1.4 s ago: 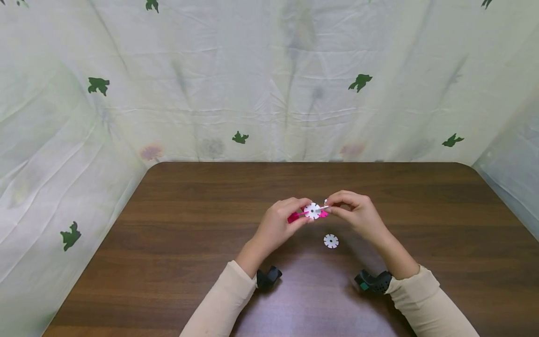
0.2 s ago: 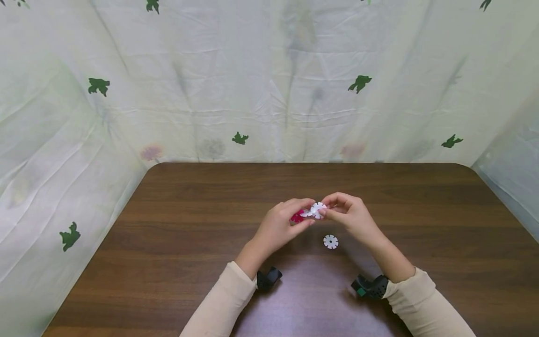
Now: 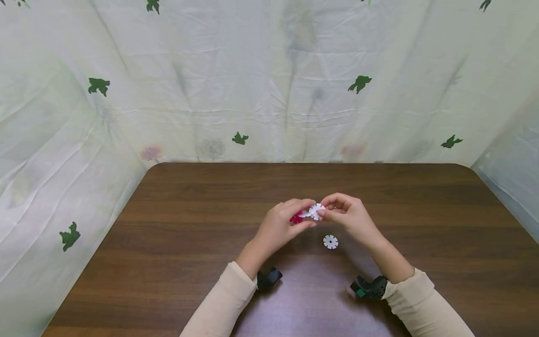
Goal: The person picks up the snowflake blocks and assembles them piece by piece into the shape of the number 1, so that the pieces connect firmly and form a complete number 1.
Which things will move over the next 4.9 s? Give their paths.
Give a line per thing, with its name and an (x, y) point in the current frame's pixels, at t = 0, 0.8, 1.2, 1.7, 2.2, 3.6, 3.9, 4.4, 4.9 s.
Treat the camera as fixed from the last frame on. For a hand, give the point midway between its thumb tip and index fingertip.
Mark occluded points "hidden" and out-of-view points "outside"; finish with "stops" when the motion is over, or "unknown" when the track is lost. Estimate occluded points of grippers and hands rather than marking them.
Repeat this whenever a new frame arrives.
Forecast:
white snowflake block: (330, 242) (330, 242) (330, 242) (330, 242) (330, 242) (326, 203) (323, 205) stops
right hand: (311, 210) (315, 208) (321, 217) (321, 234) (321, 242) (321, 204) (318, 205) stops

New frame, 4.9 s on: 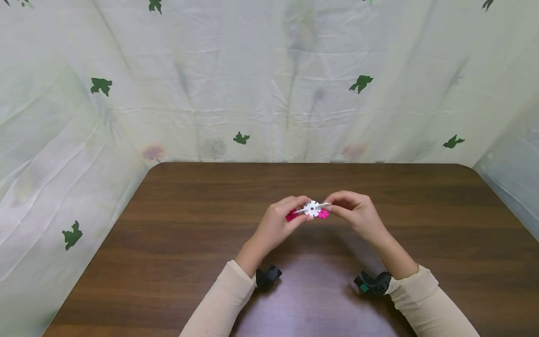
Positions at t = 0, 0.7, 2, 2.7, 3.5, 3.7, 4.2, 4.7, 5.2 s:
white snowflake block: (312, 209) (310, 209) (297, 208) stops
white snowflake block: (323, 205) (320, 204) (309, 205) (308, 203) (307, 203) (307, 204) stops
right hand: (318, 206) (317, 205) (326, 194) (327, 202) (326, 207) (326, 204) (328, 198) (324, 199) (320, 203)

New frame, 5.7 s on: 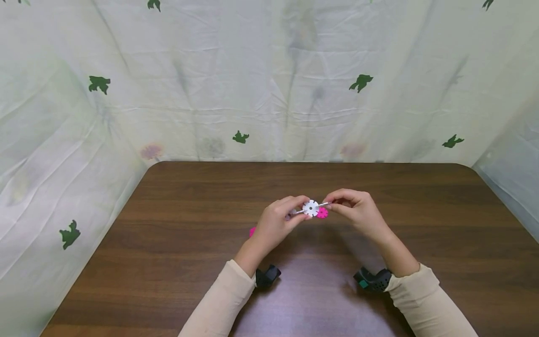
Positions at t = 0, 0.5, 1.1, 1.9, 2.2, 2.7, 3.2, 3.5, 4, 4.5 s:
white snowflake block: (311, 208) (311, 209) (310, 207) (303, 214) (301, 215) (297, 211) stops
white snowflake block: (323, 205) (321, 206) (322, 204) (315, 209) (313, 210) (309, 205) stops
pink snowflake block: (323, 213) (323, 213) (323, 213) (323, 213) (323, 213) (323, 213) (323, 213) (320, 212) (323, 214) (328, 201)

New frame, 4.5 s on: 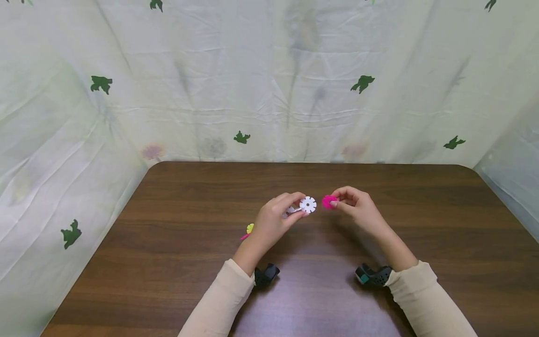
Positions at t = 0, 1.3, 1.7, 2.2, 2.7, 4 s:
chain of interlocked snowflake blocks: (294, 211) (301, 216) (301, 215) (299, 214) (301, 214) (320, 235)
white snowflake block: (296, 210) (303, 216) (302, 215) (301, 213) (309, 212) (321, 207)
white snowflake block: (307, 204) (314, 212) (313, 211) (311, 207) (318, 205) (321, 195)
pink snowflake block: (329, 201) (326, 208) (324, 207) (323, 203) (328, 200) (323, 182)
left hand: (298, 206) (306, 213) (305, 212) (303, 209) (304, 209) (309, 204)

